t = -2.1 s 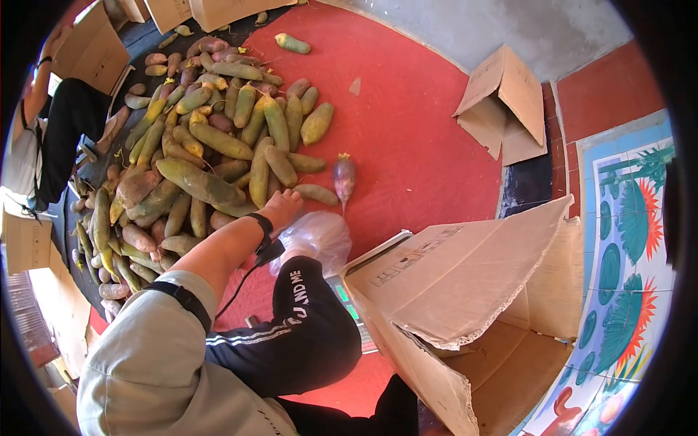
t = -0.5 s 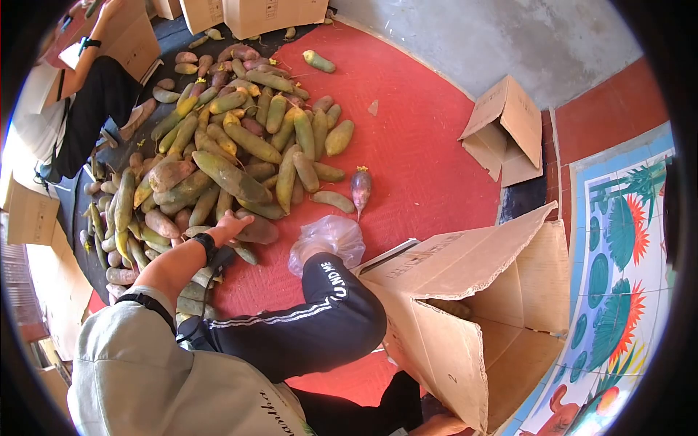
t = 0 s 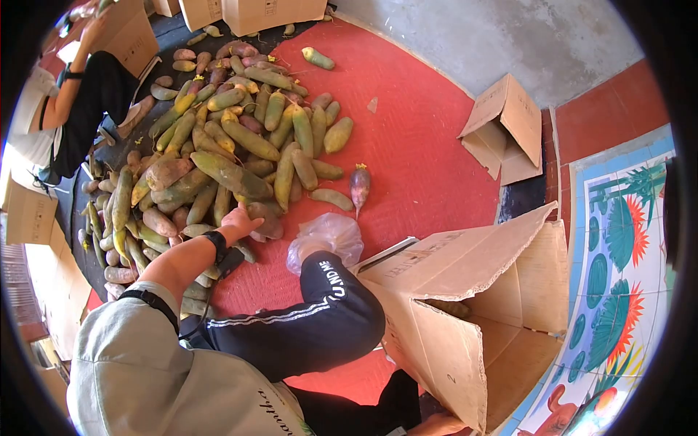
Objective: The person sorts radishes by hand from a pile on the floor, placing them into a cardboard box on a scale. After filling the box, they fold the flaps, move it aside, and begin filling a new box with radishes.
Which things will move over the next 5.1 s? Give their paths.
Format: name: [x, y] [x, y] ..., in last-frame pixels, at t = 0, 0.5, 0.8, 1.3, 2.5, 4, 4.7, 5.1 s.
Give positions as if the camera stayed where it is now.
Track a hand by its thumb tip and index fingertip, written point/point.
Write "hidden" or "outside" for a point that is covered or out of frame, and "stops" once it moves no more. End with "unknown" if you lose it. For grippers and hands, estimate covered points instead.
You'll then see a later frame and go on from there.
left hand: [263, 222]/[241, 204] [235, 238]/[227, 223] [195, 240]/[194, 224] [171, 240]/[175, 222] [160, 233]/[161, 222] [192, 261]/[200, 245] [475, 249]/[452, 238] [497, 264]/[482, 248]

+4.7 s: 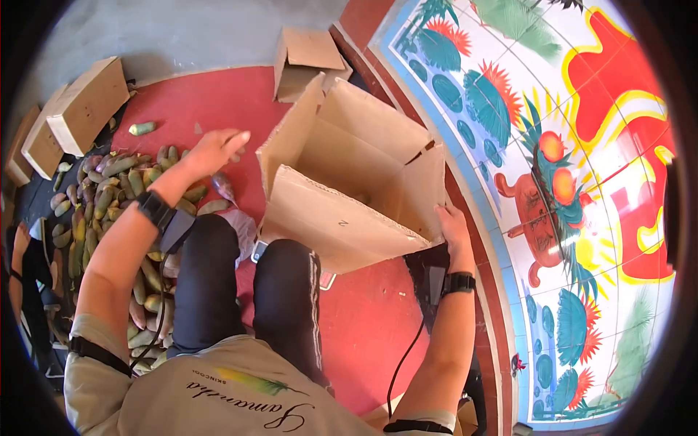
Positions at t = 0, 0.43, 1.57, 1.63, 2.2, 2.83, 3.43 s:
worn cardboard box marked 2: [349, 180] [348, 187] [425, 274] [435, 289] [423, 359] [418, 343] [412, 325]
left hand: [247, 135]/[244, 145] [290, 134]/[276, 136] [397, 226]/[384, 221] [410, 238]/[399, 233] [416, 299]/[410, 299] unknown
right hand: [437, 206]/[437, 214] [430, 204]/[425, 216] [459, 362]/[455, 367] [459, 374]/[455, 380] [447, 402]/[446, 410] unknown

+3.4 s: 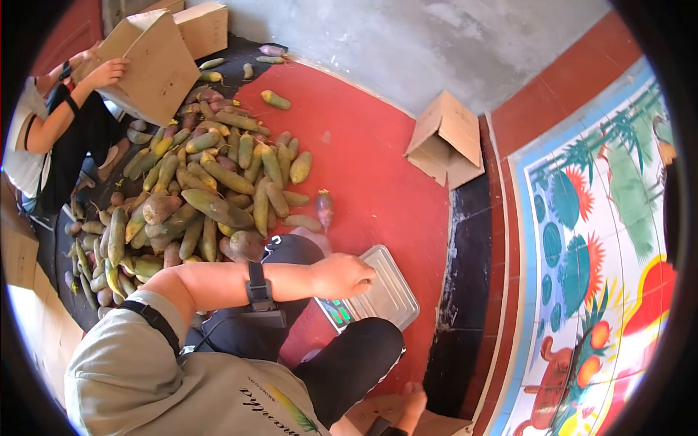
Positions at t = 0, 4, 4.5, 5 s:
worn cardboard box marked 2: [409, 422] outside stops
left hand: [366, 288]/[367, 281] [375, 316]/[372, 307] stops
right hand: [408, 387]/[409, 388] outside outside outside

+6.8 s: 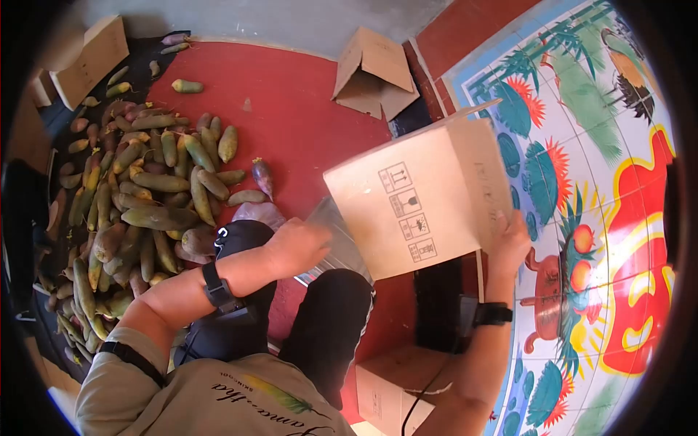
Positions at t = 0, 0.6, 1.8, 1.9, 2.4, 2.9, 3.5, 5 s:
cardboard box with printed handling symbols: [420, 202] [403, 212] stops
left hand: [325, 251]/[323, 241] [334, 255]/[328, 247] [331, 250]/[326, 232] [330, 250]/[326, 234] [329, 251]/[323, 240] [334, 254]/[326, 244] [334, 255]/[327, 248] [342, 258]/[337, 252]
right hand: [505, 217]/[509, 219] [435, 263]/[443, 261] [380, 324]/[386, 326] [379, 325]/[385, 327] [373, 331]/[379, 333] [371, 335]/[376, 336] [370, 349]/[375, 350] [334, 418]/[337, 417]

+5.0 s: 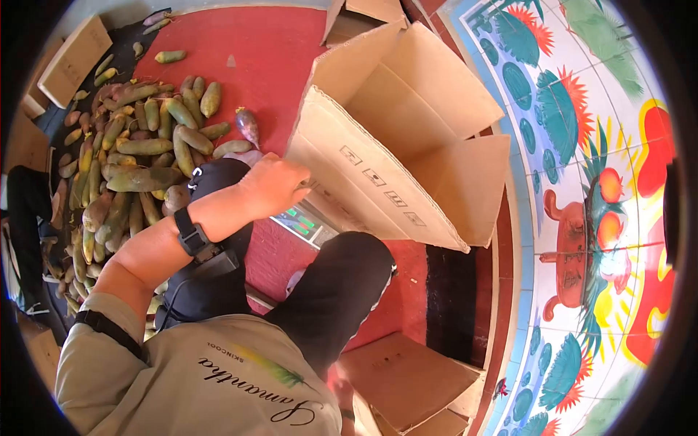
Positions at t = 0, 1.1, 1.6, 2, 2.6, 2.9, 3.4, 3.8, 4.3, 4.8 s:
cardboard box with printed handling symbols: [398, 147] [398, 147] [398, 147] [396, 153] [392, 158] [386, 161] [400, 157] [389, 158] stops
left hand: [303, 189]/[297, 183] [295, 186]/[287, 177] [286, 154]/[283, 108] [303, 153]/[298, 107] [296, 167]/[295, 134] [268, 155]/[269, 119] [148, 253]/[145, 239] [119, 249]/[108, 239] [131, 267]/[125, 266] [126, 280]/[120, 270]
right hand: [333, 384]/[336, 383] [343, 402]/[347, 398] [452, 295]/[455, 287] [420, 250]/[429, 235] [428, 252]/[439, 241] [430, 253]/[444, 238] [437, 259]/[447, 244] [432, 259]/[448, 246] [434, 256]/[445, 242] [436, 254]/[446, 240]

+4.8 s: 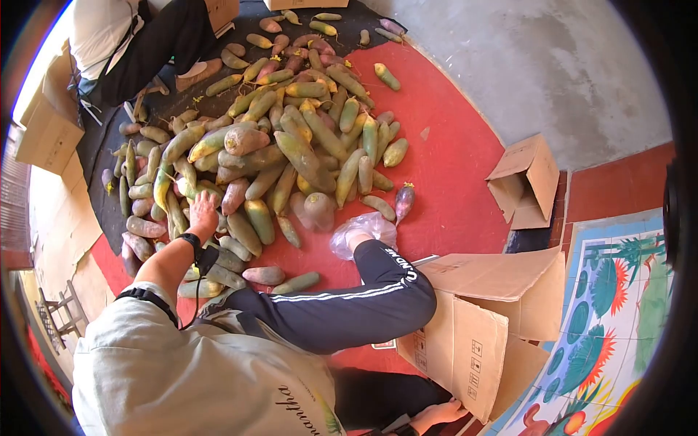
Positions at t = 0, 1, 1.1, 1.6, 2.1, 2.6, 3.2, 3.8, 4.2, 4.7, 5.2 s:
green radish with yellow root end: hidden [225, 223] [244, 218] [383, 253] [433, 359] [543, 406] hidden hidden hidden hidden hidden
grey-green radish with pink end: [264, 276] [264, 276] [264, 276] [264, 276] [264, 276] [264, 276] [264, 276] [271, 267] [277, 261] [283, 253] [371, 239]
left hand: [212, 213]/[214, 199] [235, 220]/[225, 195] [249, 215]/[240, 188] [354, 222]/[360, 209] [432, 322]/[436, 322] [331, 232]/[335, 229] [260, 270]/[264, 264] [274, 284]/[283, 280] [268, 282]/[271, 279] [285, 258]/[289, 238] [352, 222]/[358, 211]
right hand: [460, 401]/[470, 397] [461, 400]/[473, 397] [461, 401]/[474, 399] [468, 422]/[491, 421] [447, 411]/[438, 409] outside [496, 386]/[492, 384] [492, 386]/[487, 385] [492, 385]/[487, 384] [515, 374]/[511, 369] [501, 383]/[518, 371]

